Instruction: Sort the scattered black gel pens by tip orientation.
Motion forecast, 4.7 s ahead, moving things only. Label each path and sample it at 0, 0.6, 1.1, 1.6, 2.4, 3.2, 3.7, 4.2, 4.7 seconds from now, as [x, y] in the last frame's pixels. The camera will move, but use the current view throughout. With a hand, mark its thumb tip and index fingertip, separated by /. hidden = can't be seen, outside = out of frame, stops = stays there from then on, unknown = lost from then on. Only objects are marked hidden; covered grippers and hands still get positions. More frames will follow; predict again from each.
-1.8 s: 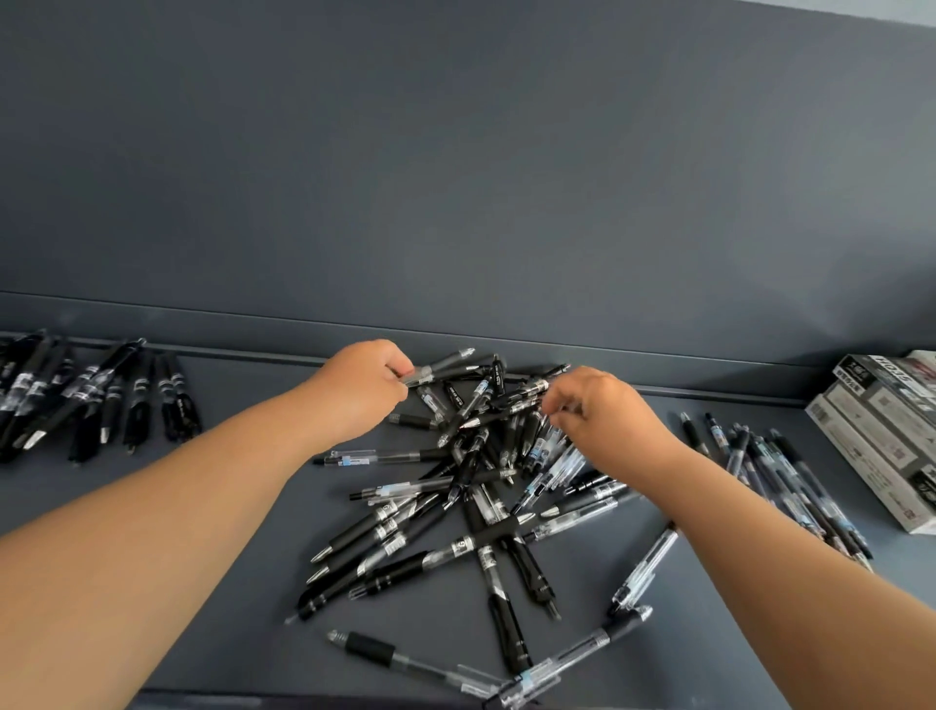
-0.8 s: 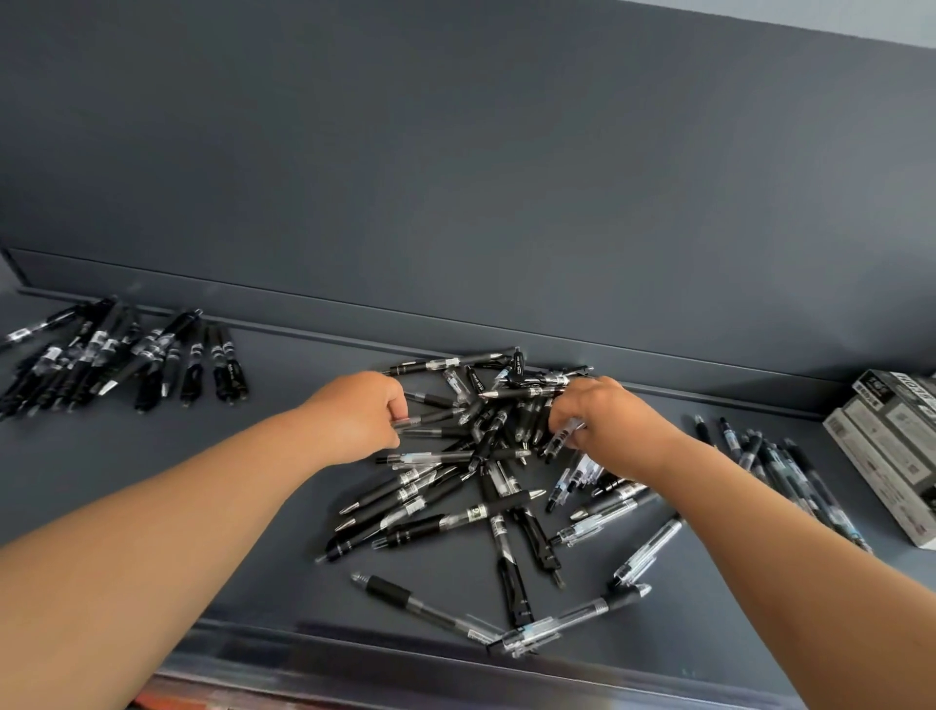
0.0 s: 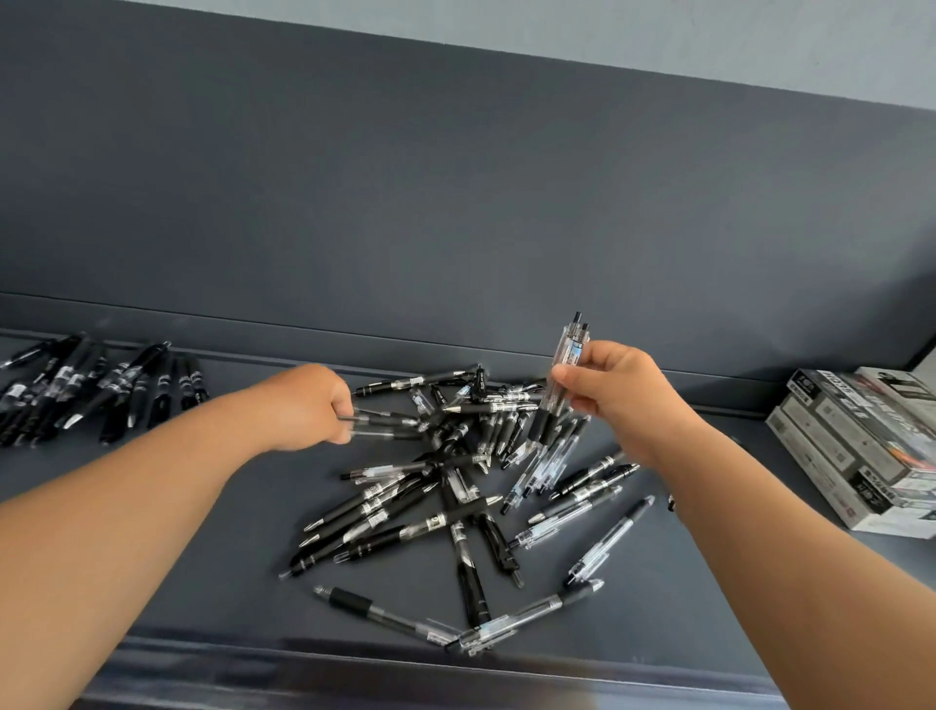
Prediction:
clear gel pen with black grip: [377, 420] [550, 388] [705, 455] [702, 479] hidden hidden hidden hidden hidden
pair of clear gel pens: [560, 378] [700, 426] [775, 474] [753, 480] hidden hidden hidden hidden hidden
clear gel pen with black grip: [610, 540] [610, 540] hidden hidden [601, 549] [589, 486] [637, 492] [669, 501] [733, 502]
clear gel pen with black grip: [566, 517] [566, 517] [566, 517] [566, 517] [566, 517] [580, 487] [620, 486] [651, 496] [714, 497]
clear gel pen with black grip: [524, 616] [524, 616] [524, 616] [524, 616] [524, 616] [524, 616] [526, 616] [559, 518] [702, 488]
left hand: [344, 440]/[345, 433] [529, 412]/[522, 413] [709, 449]/[699, 447] [676, 453]/[695, 459] [555, 449]/[551, 455] [558, 465]/[563, 467] [582, 595]/[555, 575] [585, 489]/[580, 495] [685, 465]/[680, 467]
right hand: [552, 372]/[554, 375] [685, 402]/[701, 411] [753, 444]/[772, 453] [758, 437]/[756, 426] [626, 509]/[602, 497] [597, 487]/[593, 480] [623, 494]/[613, 482] [650, 497]/[645, 485] [700, 496]/[696, 481]

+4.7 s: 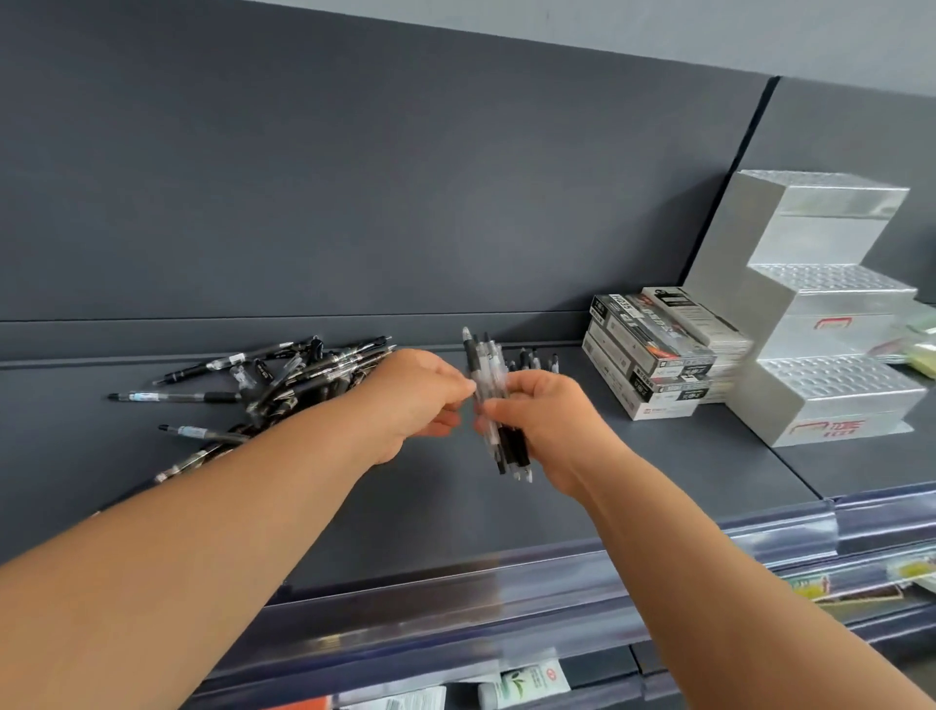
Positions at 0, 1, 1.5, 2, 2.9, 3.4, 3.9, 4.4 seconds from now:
clear gel pen with blue label: [211, 587] [211, 587] [211, 587] [211, 587] [192, 589] [200, 586] [184, 566] [206, 549]
clear gel pen with blue label: [212, 435] [224, 439] [231, 441] [280, 307] [343, 393] [359, 413] [335, 420] [325, 414]
left hand: [467, 386]/[464, 388] [219, 378]/[214, 352] [170, 433]/[186, 431] [160, 379]/[167, 381] [153, 594]/[143, 582] [174, 575]/[182, 568] [191, 494]/[198, 498] [208, 547]/[216, 539]
right hand: [483, 410]/[478, 398] [475, 371]/[511, 347] [220, 433]/[216, 413] [250, 335]/[250, 325] [315, 410]/[316, 402] [343, 429]/[339, 420] [338, 431]/[328, 427] [325, 421]/[317, 411]

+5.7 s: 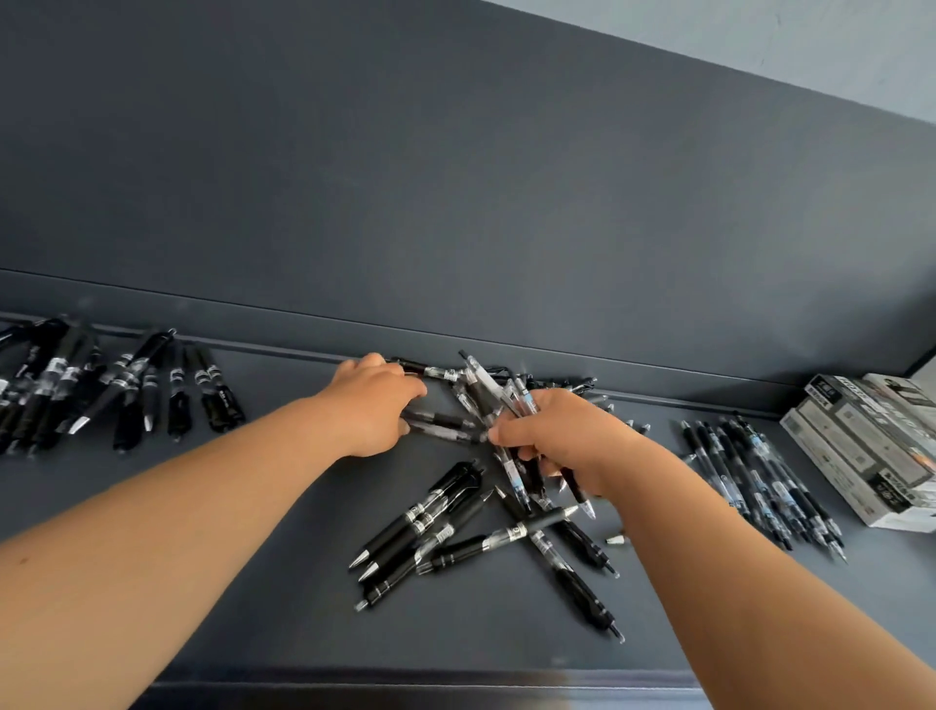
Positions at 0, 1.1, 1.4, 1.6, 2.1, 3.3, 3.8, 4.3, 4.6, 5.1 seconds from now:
clear gel pen with blue label: [436, 419] [85, 341] [98, 353] [90, 352] [80, 352] hidden hidden hidden hidden hidden
clear gel pen with blue label: [544, 439] [231, 377] [235, 357] [213, 355] hidden hidden hidden hidden hidden hidden
clear gel pen with blue label: [431, 429] [87, 350] [97, 364] [88, 362] [84, 364] hidden hidden hidden hidden hidden
black gel pen: hidden hidden hidden hidden hidden [462, 378] [462, 405] [487, 376] hidden hidden
left hand: [412, 420]/[426, 391] [74, 353]/[81, 336] [109, 350]/[86, 335] [101, 349]/[79, 334] [101, 350]/[91, 329] [432, 383]/[426, 367] [454, 425]/[439, 400] [470, 390]/[452, 393] [523, 418]/[500, 424] [484, 436]/[487, 427]
right hand: [488, 439]/[498, 430] [193, 376]/[186, 359] [203, 348]/[192, 343] [172, 337]/[180, 338] [196, 305]/[214, 337] [606, 447]/[594, 426] [587, 420]/[539, 409] [602, 413]/[577, 409] [560, 395]/[558, 399] [556, 406]/[569, 417]

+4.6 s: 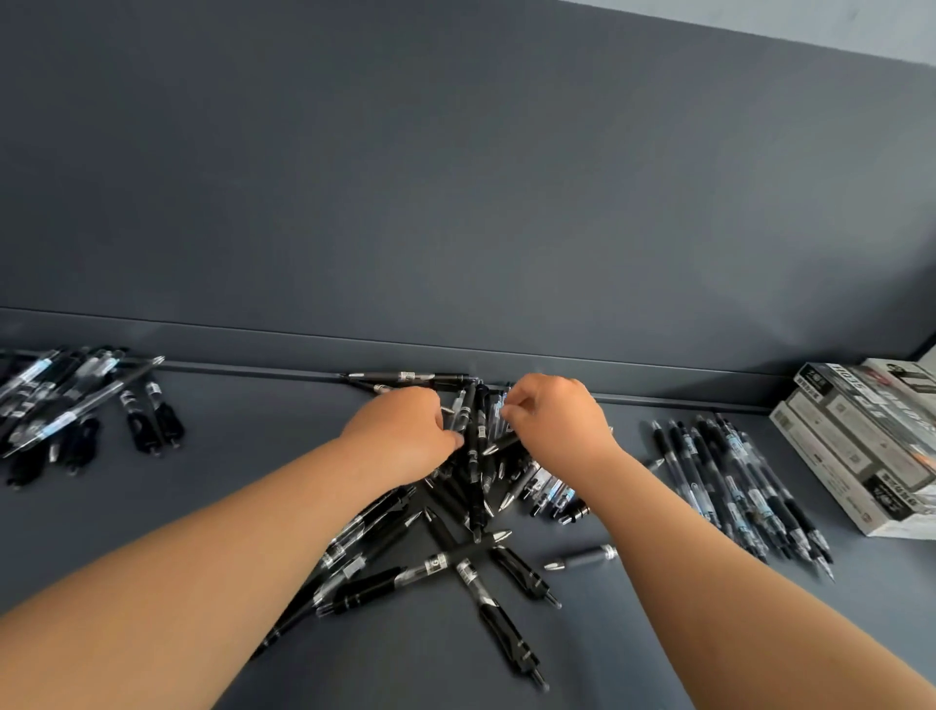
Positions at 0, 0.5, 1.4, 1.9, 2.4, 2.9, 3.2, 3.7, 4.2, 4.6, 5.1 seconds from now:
clear gel pen with black grip: [456, 422] [435, 429] [363, 414] [413, 383] [555, 390] [735, 460] [732, 468] hidden hidden hidden hidden
pair of clear gel pens: [500, 417] [500, 413] [442, 417] [449, 375] [572, 386] [749, 457] [747, 467] hidden hidden hidden hidden
bunch of clear gel pens: [548, 487] [548, 487] [548, 487] [548, 487] [548, 487] [548, 487] [548, 487] [548, 487] [562, 479] [569, 482] [568, 415]
left hand: [460, 429]/[435, 437] [417, 451]/[419, 442] [369, 446]/[369, 451] [408, 428]/[422, 417] [494, 420]/[484, 418] [519, 430]/[505, 418] [505, 428]/[491, 411] [485, 424]/[475, 408] [497, 439]/[492, 421] [480, 439]/[475, 417] [483, 424]/[482, 419]
right hand: [505, 402]/[505, 405] [505, 413]/[520, 424] [459, 433]/[467, 432] [428, 387]/[416, 375] [543, 398]/[535, 389] [727, 465]/[751, 472] [728, 465]/[746, 437] [628, 483]/[601, 462] [589, 472]/[552, 445] [583, 488]/[557, 467] [557, 431]/[553, 427]

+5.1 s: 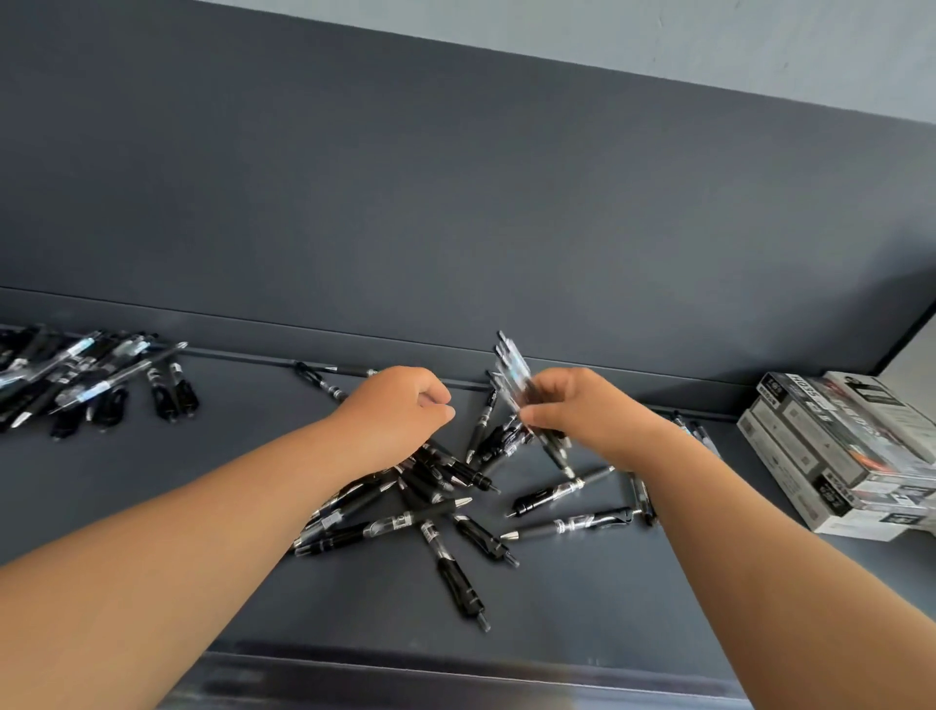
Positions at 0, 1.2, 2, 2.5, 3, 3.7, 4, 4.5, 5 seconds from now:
bunch of clear gel pens: [529, 401] [671, 455] [655, 457] hidden hidden hidden hidden hidden hidden
bunch of black gel pens: hidden hidden [310, 517] [294, 488] [135, 387] outside outside outside outside
pair of black gel pens: [565, 508] [565, 508] [532, 495] [469, 429] [259, 377] [98, 346] [135, 347] [135, 376] [104, 392]
left hand: [452, 403]/[453, 400] [467, 427]/[463, 408] [342, 499]/[319, 480] [305, 504]/[263, 496] [163, 390]/[164, 393] [29, 335]/[1, 335] outside [11, 356]/outside [31, 373]/[5, 383]
right hand: [520, 416]/[517, 412] [668, 453]/[687, 431] [560, 494]/[531, 486] [478, 438]/[468, 438] [260, 373]/[250, 370] [99, 342]/[118, 330] [134, 349]/[154, 339] [158, 364]/[182, 345] [136, 367]/[105, 363]

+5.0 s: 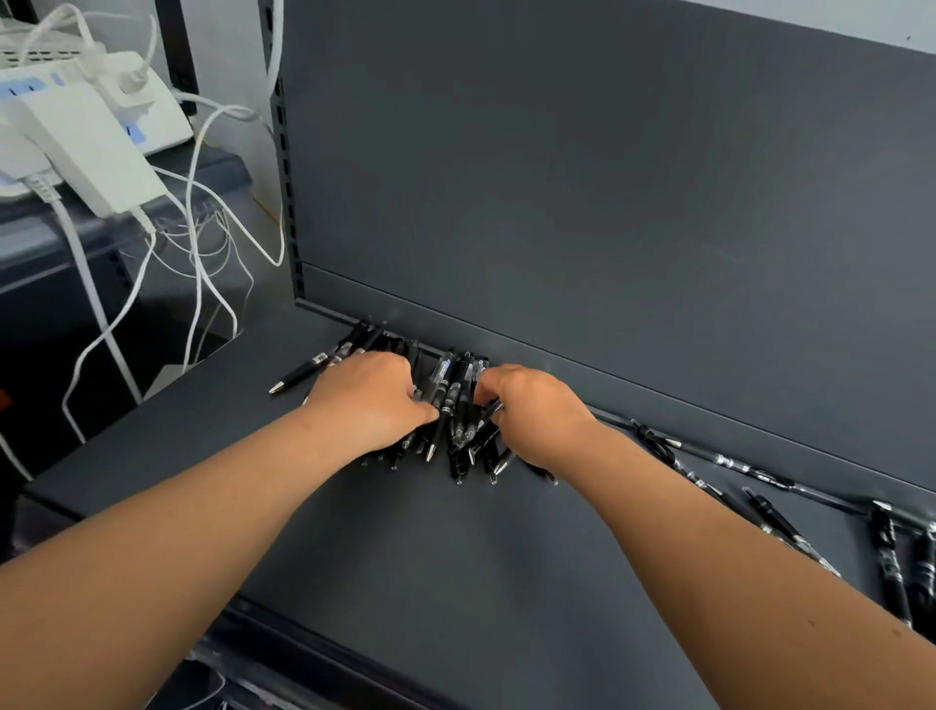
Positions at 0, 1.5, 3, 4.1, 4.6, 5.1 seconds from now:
pair of black gel pens: [505, 442] [539, 449] hidden hidden hidden hidden
bunch of clear pens with blue labels: hidden [546, 351] [524, 396] [528, 403] [524, 398] [565, 397]
left hand: [436, 403]/[402, 403] [469, 384]/[470, 374] [474, 414]/[459, 421] [480, 429]/[456, 439] [445, 422]/[443, 425] [505, 421]/[511, 422]
right hand: [512, 410]/[476, 396] [532, 352]/[534, 344] [501, 386]/[502, 381] [502, 415]/[512, 395] [508, 412]/[519, 394] [545, 393]/[536, 379]

